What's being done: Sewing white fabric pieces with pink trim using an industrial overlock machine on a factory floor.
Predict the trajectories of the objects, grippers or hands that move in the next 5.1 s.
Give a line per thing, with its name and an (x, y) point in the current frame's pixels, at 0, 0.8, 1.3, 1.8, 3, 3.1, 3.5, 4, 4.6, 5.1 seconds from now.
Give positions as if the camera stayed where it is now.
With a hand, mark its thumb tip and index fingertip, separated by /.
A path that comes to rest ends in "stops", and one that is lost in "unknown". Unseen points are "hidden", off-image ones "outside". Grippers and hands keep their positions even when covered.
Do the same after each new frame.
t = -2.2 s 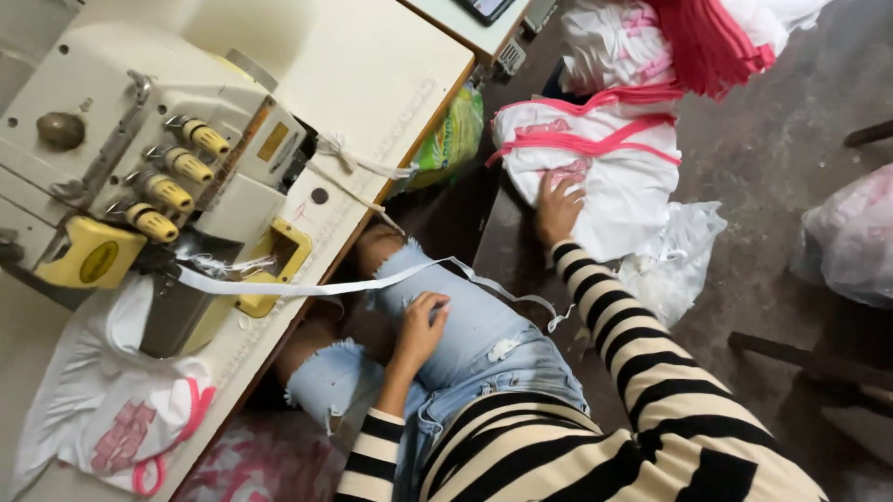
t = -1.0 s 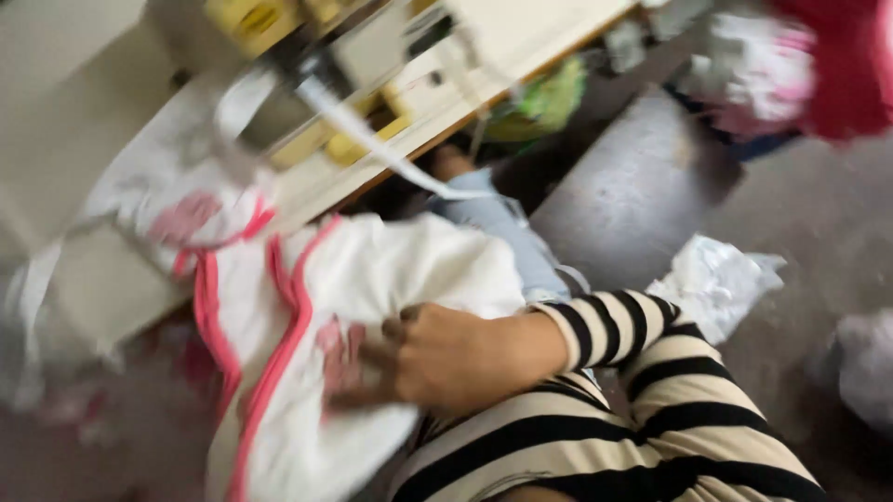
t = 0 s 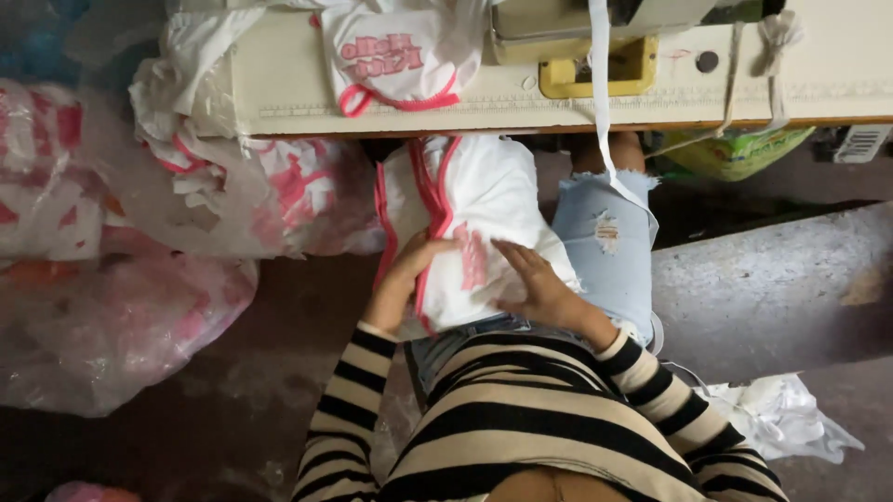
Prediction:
stack of white garments with pink trim: (474, 230) (455, 253) (461, 243) (474, 254) (504, 252) stops
white printed garment with pink trim: hidden hidden hidden (471, 254) (444, 215) (420, 199) (515, 168) (510, 162) (499, 152) (492, 158)
long white elastic strip: (601, 105) (601, 105) (601, 105) (601, 105) (601, 105) (601, 105) (601, 105) (626, 60) (575, 164) (584, 179)
left hand: (464, 233)/(456, 226) (438, 192)/(435, 173) (414, 199)/(393, 200) (491, 160)/(488, 152) (404, 113)/(409, 106) (347, 33)/(356, 34) outside (584, 38)/(596, 11) (440, 157)/(423, 156) (384, 190)/(383, 200)
right hand: (495, 307)/(491, 242) (521, 309)/(504, 288) (493, 260)/(524, 204) (538, 267)/(540, 231) (505, 284)/(516, 236) (498, 289)/(513, 274) (596, 223)/(602, 203) (655, 98)/(637, 116) (580, 260)/(579, 257) (584, 279)/(570, 266)

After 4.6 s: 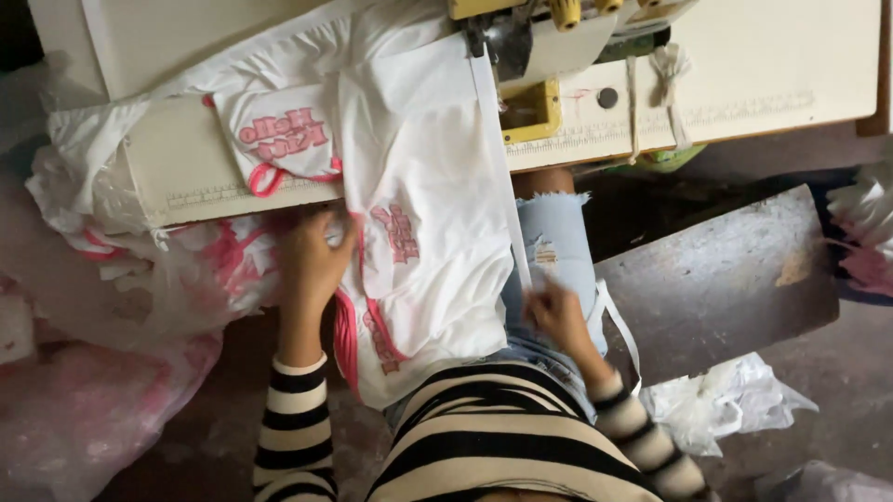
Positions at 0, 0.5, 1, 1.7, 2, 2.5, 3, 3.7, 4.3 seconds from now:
white printed garment with pink trim: (430, 195) (417, 207) (383, 129) (382, 134) (393, 153) (403, 136) (404, 156) (356, 70) (285, 45)
long white elastic strip: (508, 195) (512, 220) (500, 165) (505, 124) (510, 123) (502, 187) (505, 200) (489, 104) (530, 180)
left hand: (365, 221)/(348, 220) (313, 262)/(315, 271) (231, 129)/(234, 145) (406, 235)/(389, 232) (368, 233)/(352, 233) (361, 208)/(351, 205) (327, 246)/(326, 258) (241, 83)/(242, 110) (409, 206)/(399, 207)
right hand: (524, 294)/(524, 290) (524, 326)/(510, 314) (508, 239)/(502, 210) (494, 155)/(516, 120) (504, 167)/(511, 177) (510, 262)/(508, 273) (514, 283)/(504, 280) (494, 140)/(486, 133) (562, 264)/(553, 270)

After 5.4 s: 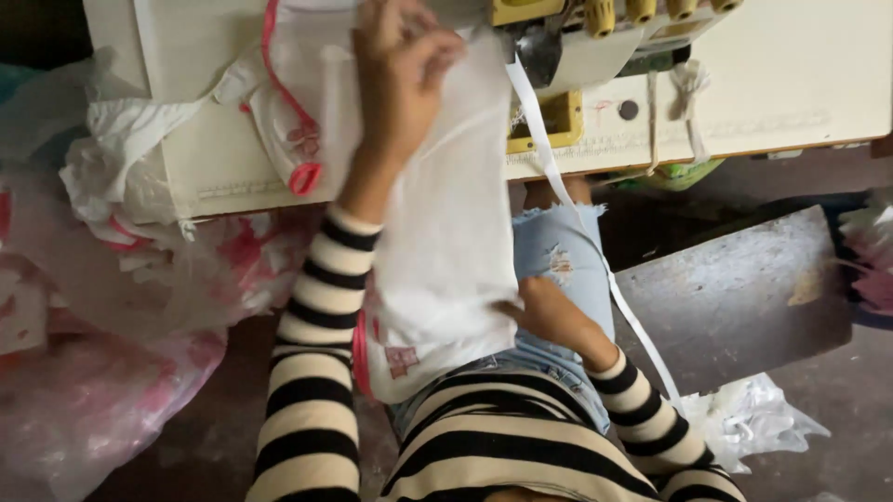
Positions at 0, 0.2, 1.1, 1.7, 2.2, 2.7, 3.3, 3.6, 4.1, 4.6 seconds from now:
white printed garment with pink trim: (433, 195) (442, 206) (437, 185) (432, 190) (398, 134) (389, 106) (408, 120) (409, 126) (428, 167) (407, 127)
long white elastic strip: (551, 167) (544, 155) (519, 205) (525, 189) (526, 130) (534, 164) (544, 117) (523, 189) (520, 192) (522, 143)
left hand: (446, 45)/(452, 52) (468, 70)/(468, 59) (392, 211)/(361, 228) (329, 245)/(325, 259) (256, 121)/(253, 138) (363, 220)/(362, 223) (384, 233)/(374, 228) (378, 220)/(369, 213) (353, 252)/(350, 259) (297, 160)/(300, 176)
right hand: (495, 308)/(489, 294) (553, 206)/(547, 205) (525, 300)/(522, 296) (531, 294)/(522, 281) (520, 188)/(519, 160) (539, 228)/(537, 214) (539, 152)/(538, 169) (532, 277)/(524, 284) (526, 286)/(519, 289) (527, 205)/(524, 192)

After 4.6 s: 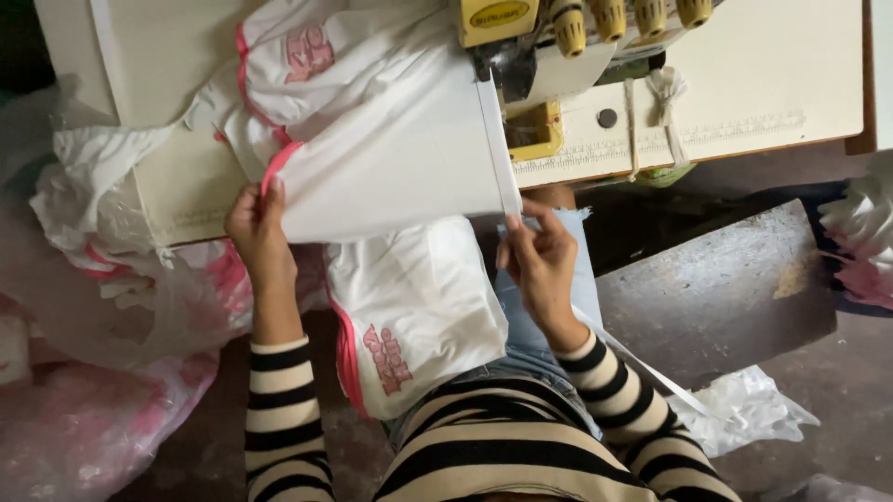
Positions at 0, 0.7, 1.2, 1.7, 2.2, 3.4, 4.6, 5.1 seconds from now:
white printed garment with pink trim: (384, 146) (390, 78) (317, 130) (317, 130) (317, 130) (317, 130) hidden hidden
white printed garment with pink trim: (416, 314) (416, 314) (416, 314) (427, 298) (391, 295) (441, 201) (379, 166) (376, 128)
long white elastic strip: (501, 160) (507, 185) (531, 215) (560, 185) (529, 199) (509, 199) (498, 169) (501, 193)
left hand: (275, 179)/(279, 195) (344, 55)/(306, 40) (418, 241)/(423, 244) (419, 207)/(423, 207) (343, 203)/(349, 197) (430, 143)/(430, 130) (240, 158)/(234, 164) (204, 161)/(191, 142)
right hand: (511, 217)/(508, 203) (533, 287)/(529, 292) (591, 294)/(572, 312) (600, 302)/(609, 277) (459, 354)/(450, 318) (526, 297)/(513, 295) (508, 240)/(502, 211) (517, 286)/(503, 290)

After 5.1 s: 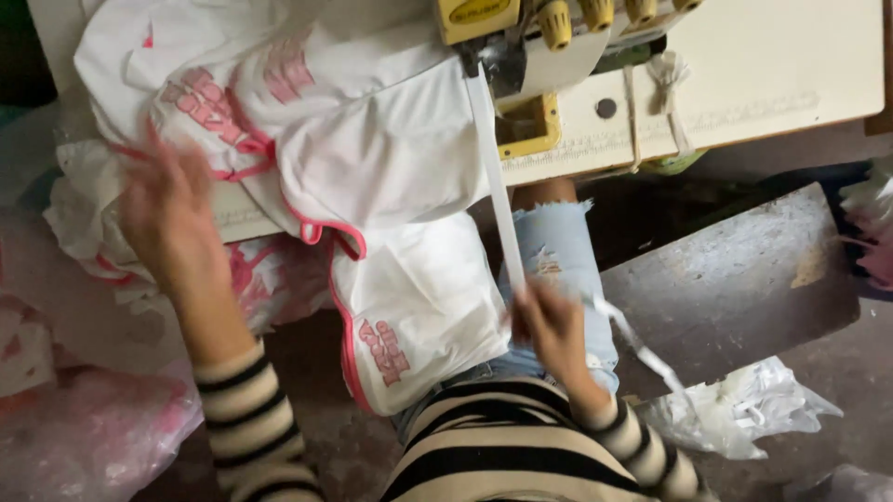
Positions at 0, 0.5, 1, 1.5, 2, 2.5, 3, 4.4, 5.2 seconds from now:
white printed garment with pink trim: (370, 125) (390, 151) (385, 136) (408, 165) (383, 162) (313, 96) (292, 117) (195, 86) (195, 86)
white printed garment with pink trim: hidden hidden hidden hidden (407, 320) (407, 320) (407, 320) (428, 297) (378, 260)
long white elastic strip: (498, 188) (500, 133) (504, 192) (501, 182) (495, 172) (485, 128) (518, 198) (547, 211) (547, 211)
left hand: (196, 167)/(184, 148) (375, 242)/(371, 247) (358, 228)/(350, 229) (347, 266)/(333, 262) (277, 207)/(280, 224) (186, 89)/(191, 111) (213, 94)/(106, 96) (431, 258)/(436, 250) (273, 113)/(291, 99)
right hand: (517, 284)/(504, 288) (484, 158)/(497, 141) (519, 280)/(515, 295) (513, 267)/(510, 275) (513, 240)/(506, 223) (493, 168)/(482, 162) (547, 229)/(508, 230) (478, 280)/(462, 274) (474, 361)/(493, 367)

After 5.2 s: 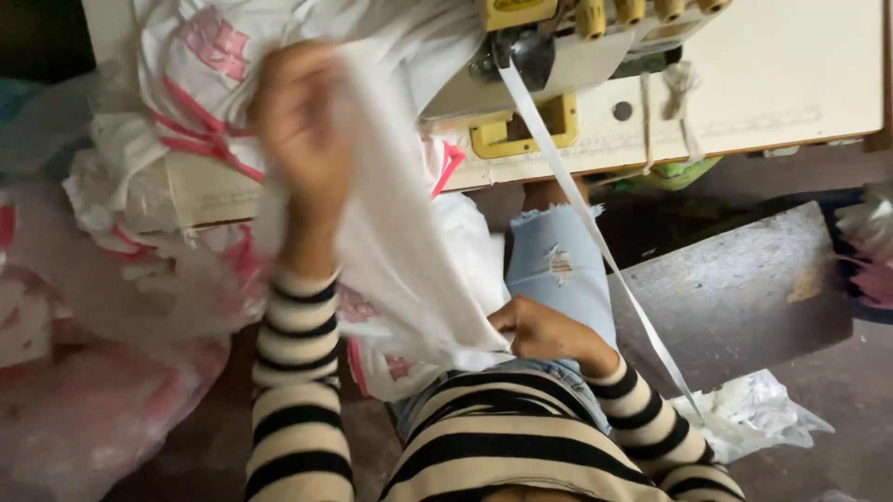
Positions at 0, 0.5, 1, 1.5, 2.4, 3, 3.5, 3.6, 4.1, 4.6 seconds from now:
white printed garment with pink trim: (230, 56) (230, 56) (230, 56) (230, 56) (230, 56) (230, 56) (230, 56) (230, 56) (230, 56) (213, 42)
white printed garment with pink trim: (405, 230) (437, 214) (461, 185) (433, 184) (395, 122) (396, 126) (424, 173) (424, 166) (380, 102) (362, 63)
long white elastic strip: (569, 188) (536, 97) (518, 192) (503, 186) (517, 130) (507, 157) (519, 189) (521, 182) (513, 112) (515, 158)
left hand: (330, 72)/(344, 64) (486, 108)/(494, 85) (469, 122)/(466, 99) (373, 253)/(365, 257) (241, 91)/(235, 97) (411, 238)/(390, 235) (348, 257)/(346, 274) (338, 242)/(336, 257) (268, 116)/(266, 138) (336, 113)/(255, 56)
right hand: (484, 344)/(503, 350) (550, 114)/(531, 117) (530, 286)/(515, 285) (516, 274)/(510, 283) (519, 170)/(520, 158) (507, 212)/(518, 190) (532, 272)/(524, 260) (531, 262)/(525, 246) (518, 148)/(514, 132) (529, 239)/(524, 248)

